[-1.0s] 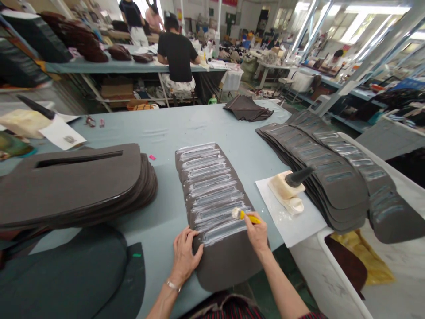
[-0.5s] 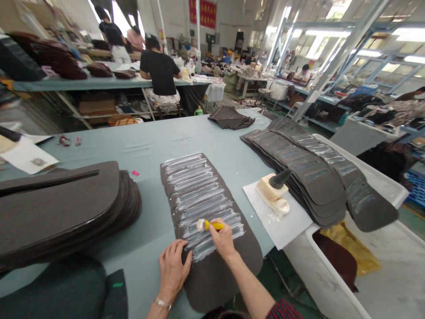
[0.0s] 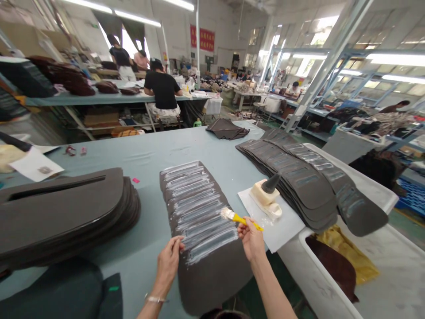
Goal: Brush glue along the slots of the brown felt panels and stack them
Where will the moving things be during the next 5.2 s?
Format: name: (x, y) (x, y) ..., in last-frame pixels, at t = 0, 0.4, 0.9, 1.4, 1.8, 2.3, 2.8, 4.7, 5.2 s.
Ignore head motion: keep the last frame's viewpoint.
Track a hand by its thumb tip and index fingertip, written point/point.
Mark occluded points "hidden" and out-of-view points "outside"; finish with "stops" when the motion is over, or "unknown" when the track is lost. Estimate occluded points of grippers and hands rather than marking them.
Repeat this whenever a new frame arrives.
yellow-handled glue brush: (240, 220) (252, 234) (260, 245) (262, 258) (288, 254) (287, 277) (301, 263) (233, 191) (231, 195)
long fanned bunch of brown felt panels: (211, 243) (211, 243) (211, 243) (211, 243) (211, 243) (211, 243) (211, 243) (206, 231) (204, 228)
left hand: (181, 240)/(184, 239) (242, 239)/(236, 233) (243, 235)/(245, 241) (228, 216)/(230, 229) (269, 242)/(269, 244) (258, 219)/(258, 230) unknown
right hand: (246, 219)/(245, 219) (251, 234)/(246, 231) (259, 246)/(252, 248) (261, 263)/(252, 258) (284, 256)/(276, 251) (276, 283)/(270, 275) (287, 263)/(284, 257) (225, 202)/(224, 197) (226, 209)/(224, 205)

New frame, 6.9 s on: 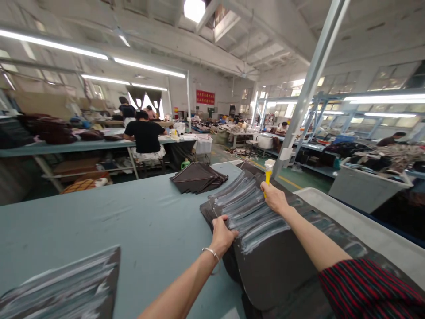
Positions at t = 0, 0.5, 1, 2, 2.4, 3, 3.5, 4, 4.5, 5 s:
yellow-handled glue brush: (268, 179) (265, 190) (292, 195) (105, 273) (111, 267) (120, 213) (313, 183) (346, 239) (334, 237) (338, 250)
long fanned bunch of brown felt panels: (267, 234) (254, 231) (249, 228) stops
short fanned bunch of brown felt panels: (66, 297) (66, 297) (66, 297) outside outside (52, 298) (268, 256) (331, 311) (326, 304) (336, 317)
left hand: (236, 232)/(226, 218) (220, 226)/(220, 226) (198, 285)/(197, 283) outside outside unknown
right hand: (268, 194)/(262, 191) (263, 202)/(259, 200) (275, 190)/(279, 191) (85, 300)/(85, 289) (88, 299)/(91, 285) (101, 248)/(103, 233) (298, 208)/(291, 197) (341, 258)/(332, 251) (329, 254)/(323, 247) (324, 257)/(320, 247)

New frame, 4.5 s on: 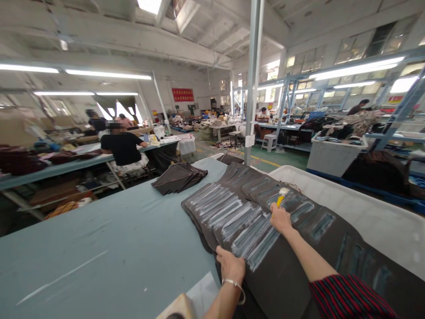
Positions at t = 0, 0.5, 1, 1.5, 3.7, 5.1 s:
yellow-handled glue brush: (280, 201) (271, 209) outside hidden hidden outside
short fanned bunch of brown felt panels: (269, 251) outside stops
left hand: (239, 257)/(221, 248) (245, 288)/(248, 305) unknown
right hand: (276, 215)/(273, 211) (261, 217)/(262, 210) outside unknown

